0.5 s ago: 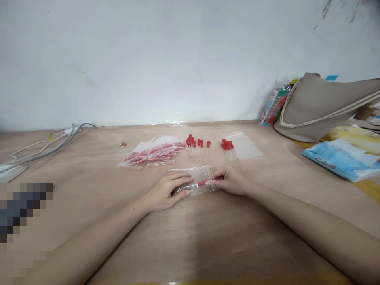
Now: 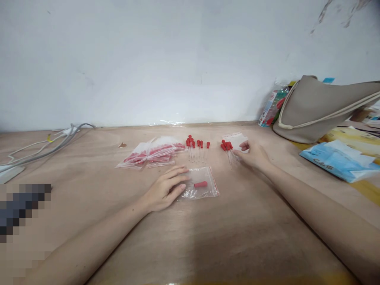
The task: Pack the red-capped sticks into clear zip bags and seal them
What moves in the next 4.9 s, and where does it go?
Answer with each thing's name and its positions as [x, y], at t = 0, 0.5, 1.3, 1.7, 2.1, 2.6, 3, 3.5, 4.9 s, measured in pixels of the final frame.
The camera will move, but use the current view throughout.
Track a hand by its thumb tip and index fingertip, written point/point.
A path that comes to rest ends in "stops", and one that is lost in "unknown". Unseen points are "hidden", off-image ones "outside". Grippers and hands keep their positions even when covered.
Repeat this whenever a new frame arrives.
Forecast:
red-capped dropper: hidden [231, 150] [221, 161] [208, 173] [199, 176] [195, 183] stops
red-capped dropper: hidden hidden hidden hidden hidden [231, 150] [231, 147] [222, 158] [194, 178]
left hand: [184, 185]/[193, 179] [185, 189]/[193, 185] [188, 192]/[194, 179] stops
right hand: [233, 150]/[239, 147] [227, 148]/[230, 152] [219, 156]/[223, 153] [211, 174]/[215, 171] [206, 172]/[205, 174] [232, 150]/[238, 146] [232, 152]/[234, 146] [216, 162]/[228, 143] [209, 172]/[207, 170]

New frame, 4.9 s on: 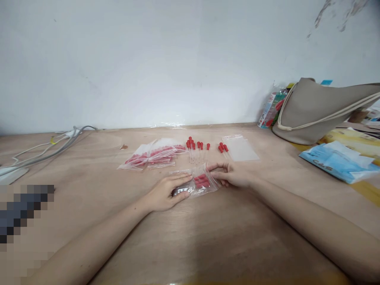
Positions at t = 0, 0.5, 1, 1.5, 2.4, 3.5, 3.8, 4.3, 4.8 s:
red-capped dropper: [229, 153] [227, 153] [228, 150] [218, 161] [197, 177] stops
red-capped dropper: hidden hidden hidden hidden hidden [227, 149] [226, 157] [222, 161] [212, 166]
right hand: [209, 173]/[207, 171] [229, 157]/[231, 152] [226, 152]/[232, 139] [217, 157]/[224, 153] [206, 175]/[207, 169] [224, 154]/[229, 141] [219, 163]/[232, 143] [219, 157]/[226, 152] [215, 161]/[219, 158]

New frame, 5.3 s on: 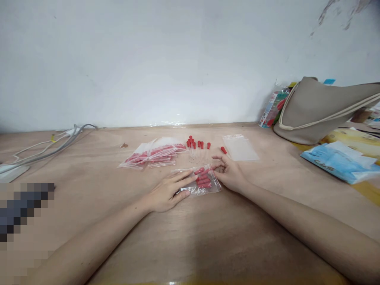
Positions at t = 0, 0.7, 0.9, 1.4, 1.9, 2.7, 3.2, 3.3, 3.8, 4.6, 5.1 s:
clear zip bag: [199, 181] [200, 183] [198, 183] [202, 189] [215, 156] [223, 147] stops
clear zip bag: [241, 148] [241, 148] [241, 148] [241, 148] [241, 146] [241, 145] [249, 129] [236, 140] [196, 181] [200, 184] [198, 185]
red-capped dropper: [227, 154] [227, 154] [227, 154] [227, 154] hidden hidden hidden hidden hidden hidden [215, 165]
left hand: [189, 192]/[198, 177] [189, 193]/[198, 179] [189, 193]/[198, 179] [189, 196]/[199, 180] [188, 192]/[194, 171] [188, 193]/[195, 174] [188, 193]/[195, 174] [188, 191]/[192, 170] [185, 188]/[193, 179] [188, 192]/[194, 181] [186, 189]/[194, 182]
right hand: [210, 172]/[211, 159] [210, 179]/[204, 171] [208, 193]/[200, 183] [207, 179]/[213, 174] [231, 143]/[236, 141] [241, 150]/[248, 148] [250, 136]/[252, 140] [236, 140]/[239, 145] [224, 159]/[231, 160] [245, 145]/[247, 149] [213, 158]/[218, 163]

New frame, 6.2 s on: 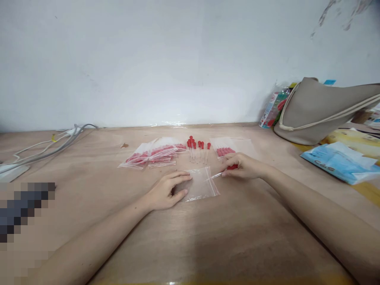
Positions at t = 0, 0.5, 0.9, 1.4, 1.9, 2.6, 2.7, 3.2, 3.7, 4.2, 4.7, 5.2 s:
clear zip bag: [199, 184] [198, 184] [196, 181] [196, 182] [200, 179] [201, 179] [201, 179] [202, 180] [205, 180] [204, 180] [203, 180] [201, 179]
red-capped dropper: [224, 171] [206, 180] [197, 183] [196, 185] [200, 182] [201, 186] stops
red-capped dropper: [208, 152] [208, 152] [208, 152] [208, 152] [208, 152] [208, 152] [208, 152] [208, 151] [215, 156] [226, 163] [218, 169] [204, 179]
left hand: [186, 191]/[194, 178] [188, 192]/[195, 177] [188, 191]/[196, 178] [189, 190]/[189, 180] [187, 190]/[191, 177] [186, 191]/[182, 185] [186, 191]/[184, 185] [187, 192]/[191, 181] [185, 190]/[194, 185] [185, 190]/[193, 185] [187, 192]/[192, 173] [188, 192]/[192, 174]
right hand: [224, 175]/[219, 175] [211, 185]/[209, 180] [207, 182]/[205, 182] [209, 188]/[207, 185] [207, 179]/[214, 179] [212, 176]/[213, 170] [214, 173]/[215, 167] [207, 147]/[209, 147] unknown

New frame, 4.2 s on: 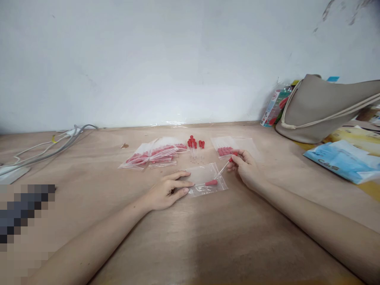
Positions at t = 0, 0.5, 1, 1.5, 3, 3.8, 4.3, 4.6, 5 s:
red-capped dropper: [228, 163] [220, 169] [206, 179] [201, 184] stops
red-capped dropper: [202, 151] [202, 151] [202, 151] [202, 151] [213, 175] [199, 180] stops
red-capped dropper: hidden hidden hidden hidden [200, 151] [200, 151] [201, 149] [215, 145] [227, 157]
left hand: [186, 191]/[195, 185] [188, 192]/[193, 174] [189, 192]/[194, 174] [188, 192]/[196, 180] [189, 192]/[194, 173] [189, 193]/[195, 178] [189, 193]/[187, 185] [189, 193]/[195, 178] [189, 193]/[195, 178]
right hand: [231, 155]/[233, 152] [226, 161]/[232, 158] [213, 179]/[219, 179] [217, 158]/[216, 159] [222, 174]/[223, 171] [219, 156]/[216, 157] [197, 145]/[199, 147] [219, 131]/[217, 131] [232, 145]/[235, 146]

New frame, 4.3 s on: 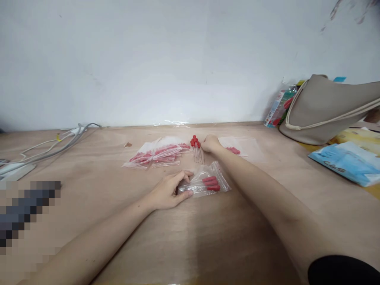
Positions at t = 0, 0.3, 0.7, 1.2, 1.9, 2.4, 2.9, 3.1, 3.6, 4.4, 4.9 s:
red-capped dropper: [204, 149] [218, 145] [230, 157] [213, 173] [201, 175] stops
red-capped dropper: hidden hidden hidden hidden hidden [199, 150] [207, 146] [212, 146] [235, 154] [231, 157] [215, 167]
left hand: [192, 192]/[190, 185] [192, 192]/[198, 177] [192, 192]/[198, 177] unknown
right hand: [199, 145]/[201, 146] [222, 130]/[220, 131] [235, 145]/[238, 146] [221, 172]/[220, 169] [216, 171]/[211, 172] [207, 151]/[207, 147] [205, 146]/[205, 143] [212, 148]/[211, 140] [228, 156]/[245, 140] [229, 154]/[235, 149] [220, 167]/[220, 161]

